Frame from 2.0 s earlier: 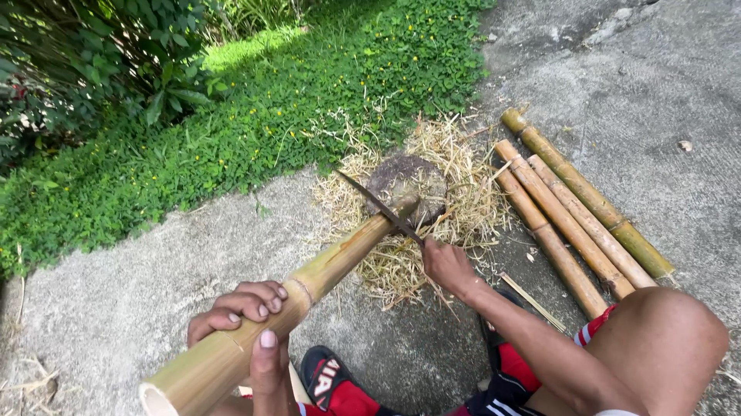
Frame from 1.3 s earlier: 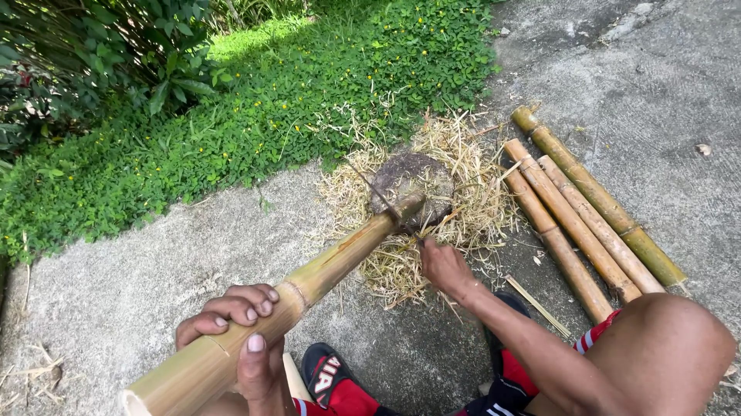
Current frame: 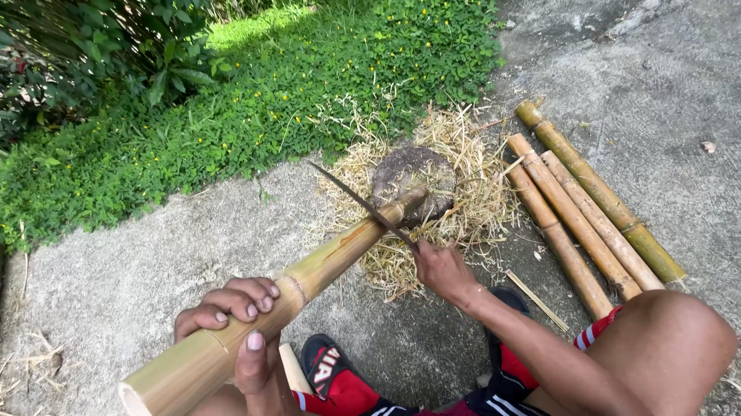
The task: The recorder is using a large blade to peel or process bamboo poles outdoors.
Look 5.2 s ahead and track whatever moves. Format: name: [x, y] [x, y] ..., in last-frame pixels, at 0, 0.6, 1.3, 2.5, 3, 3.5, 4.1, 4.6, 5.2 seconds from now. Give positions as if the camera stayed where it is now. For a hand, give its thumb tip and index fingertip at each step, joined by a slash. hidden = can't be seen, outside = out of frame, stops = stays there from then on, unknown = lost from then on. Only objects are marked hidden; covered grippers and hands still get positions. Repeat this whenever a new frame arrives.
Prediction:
shaved yellow-green bamboo pole: [293, 290] [296, 303] [284, 322] [297, 294] [295, 299] [283, 301] [273, 301] [273, 299] [287, 297]
long dark machete: [373, 211] [383, 220] [427, 210] [292, 261] [335, 239] [341, 233] [379, 221] [411, 218] [358, 226]
left hand: [253, 337]/[222, 329] [267, 332]/[226, 320] [247, 350]/[186, 346] [251, 312]/[198, 325] [247, 318]/[193, 329] [232, 315]/[181, 326] [215, 318]/[170, 328] [223, 317]/[175, 326] [235, 318]/[183, 333]
right hand: [421, 250]/[420, 253] [427, 262]/[427, 263] [458, 285]/[453, 283] [404, 320]/[406, 319] [413, 293]/[415, 301] [414, 280]/[417, 286] [425, 267]/[427, 273] [447, 269]/[445, 276] [411, 273]/[412, 274]

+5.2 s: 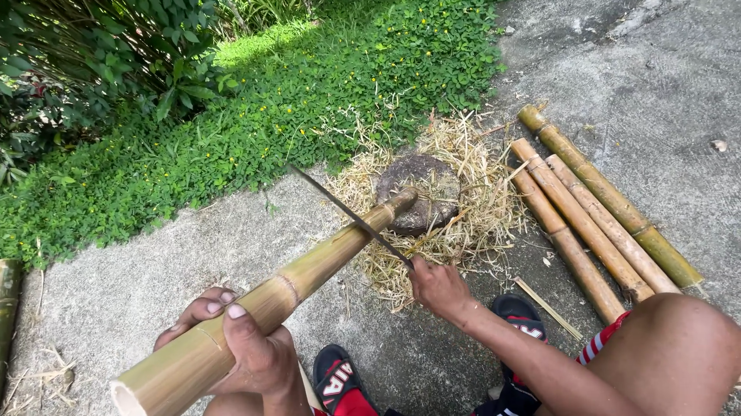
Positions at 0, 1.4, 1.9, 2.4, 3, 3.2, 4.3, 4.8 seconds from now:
shaved yellow-green bamboo pole: [284, 290] [274, 290] [274, 292] [282, 289] [290, 286] [273, 298] stops
long dark machete: [359, 222] [317, 245] [312, 243] [342, 228] [368, 219] [352, 226] [344, 231] [332, 243]
left hand: [234, 311]/[184, 326] [222, 304]/[177, 321] [223, 308]/[176, 323] [240, 312]/[195, 321] [251, 302]/[206, 312] [225, 312]/[175, 328] [212, 318]/[166, 343] [217, 322]/[165, 342]
right hand: [413, 268]/[414, 268] [405, 281]/[405, 282] [401, 279]/[402, 281] [407, 281]/[410, 282] [420, 270]/[423, 273] [418, 267]/[423, 273] [415, 267]/[418, 273] [404, 292]/[407, 295]

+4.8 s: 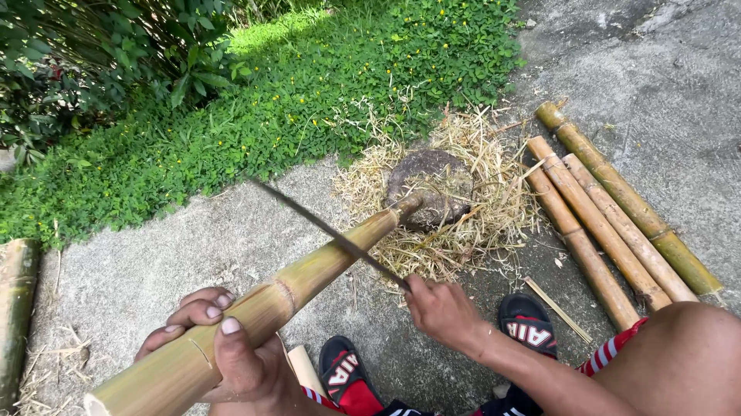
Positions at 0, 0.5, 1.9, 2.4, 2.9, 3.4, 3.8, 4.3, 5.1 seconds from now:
long dark machete: [339, 238] [319, 243] [287, 258] [333, 222] [347, 214] [352, 215] [376, 219] [337, 231] [338, 225]
left hand: [221, 321]/[167, 340] [224, 330]/[167, 341] [234, 338]/[177, 342] [230, 336]/[184, 346] [225, 324]/[175, 335] [217, 329]/[170, 340] [242, 333]/[193, 328] [241, 338]/[200, 336] [227, 333]/[185, 338]
right hand: [410, 292]/[414, 294] [415, 287]/[413, 286] [404, 305]/[388, 285] [414, 271]/[406, 261] [420, 268]/[414, 264] [420, 261]/[418, 257] [429, 276]/[425, 270] [416, 280]/[409, 269] [414, 270]/[407, 264]

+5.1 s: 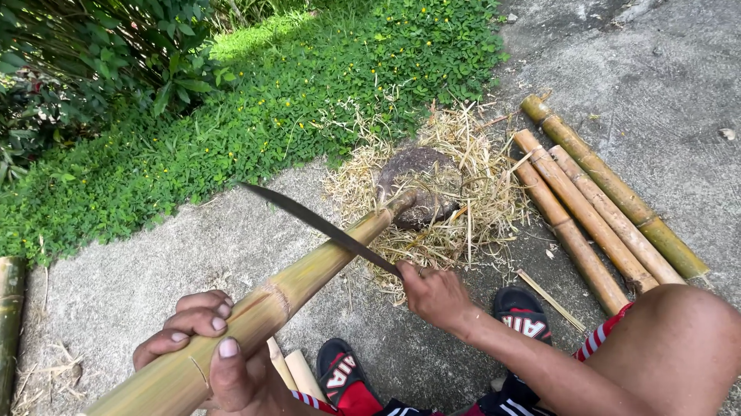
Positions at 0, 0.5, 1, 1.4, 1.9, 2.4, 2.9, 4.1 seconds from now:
shaved yellow-green bamboo pole: [273, 302] [276, 299] [285, 301] [290, 302] [285, 298] [280, 309] stops
long dark machete: [332, 232] [370, 215] [329, 247] [330, 241] [386, 214] [390, 218] [371, 225] [328, 237]
left hand: [223, 340]/[181, 347] [227, 328]/[185, 336] [256, 348]/[208, 334] [260, 353]/[219, 344] [250, 352]/[205, 341] [242, 344]/[209, 349] [241, 348]/[202, 341] [249, 334]/[195, 355]
right hand: [409, 274]/[402, 269] [427, 257]/[427, 258] [415, 286]/[409, 280] [416, 283]/[408, 275] [435, 260]/[433, 262] [434, 264]/[436, 270] [424, 272]/[424, 270] [416, 282]/[409, 274]

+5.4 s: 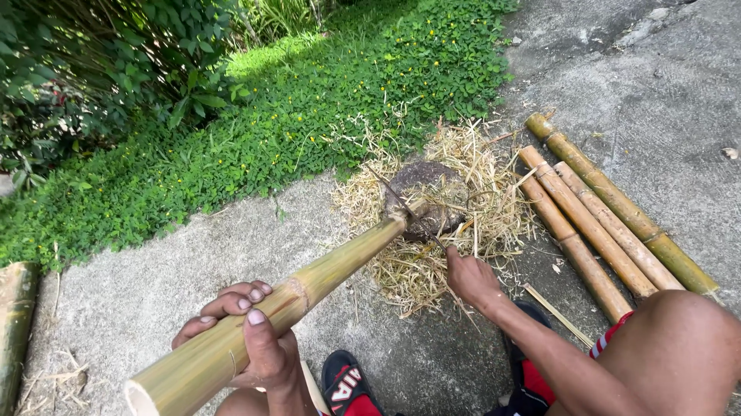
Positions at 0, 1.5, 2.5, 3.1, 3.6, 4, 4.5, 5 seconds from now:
long dark machete: [406, 208] [327, 253] [381, 228] [333, 251] [357, 237] [360, 236] [331, 245] [334, 244]
left hand: [253, 305]/[207, 321] [274, 317]/[229, 328] [261, 312]/[219, 320] [272, 322]/[233, 324] [280, 327]/[242, 331] [276, 327]/[238, 331] [278, 333]/[245, 323] [276, 334]/[245, 324]
right hand: [455, 261]/[457, 270] [416, 297]/[414, 294] [437, 272]/[435, 275] [416, 296]/[418, 294] [432, 275]/[427, 276] [426, 279]/[427, 280] [414, 293]/[416, 290] [425, 281]/[421, 281]

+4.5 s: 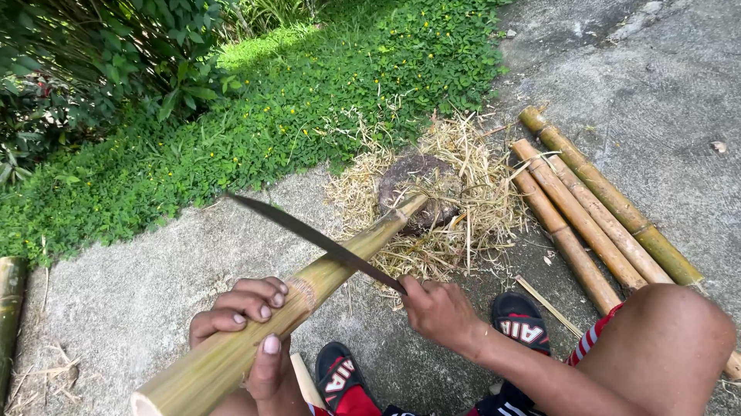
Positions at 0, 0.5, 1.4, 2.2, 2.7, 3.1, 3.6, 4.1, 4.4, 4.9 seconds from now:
shaved yellow-green bamboo pole: [298, 296] [298, 296] [296, 297] [303, 300] [295, 291] [294, 312] [295, 309] [288, 305] stops
long dark machete: [328, 245] [331, 244] [394, 215] [394, 224] [408, 223] [322, 256] [359, 236] [365, 228] [390, 223] [361, 231]
left hand: [274, 332]/[242, 323] [272, 333]/[241, 324] [268, 322]/[239, 317] [270, 330]/[239, 321] [269, 329]/[218, 311] [251, 344]/[215, 348] [251, 339]/[220, 348] [245, 345]/[212, 347] [239, 343]/[205, 338] [236, 338]/[203, 342]
right hand: [411, 292]/[412, 289] [422, 280]/[418, 280] [436, 258]/[440, 265] [437, 267]/[438, 273] [441, 266]/[440, 274] [407, 297]/[405, 286] [420, 279]/[423, 283] [427, 277]/[430, 287] [437, 271]/[438, 278] [423, 280]/[422, 280]

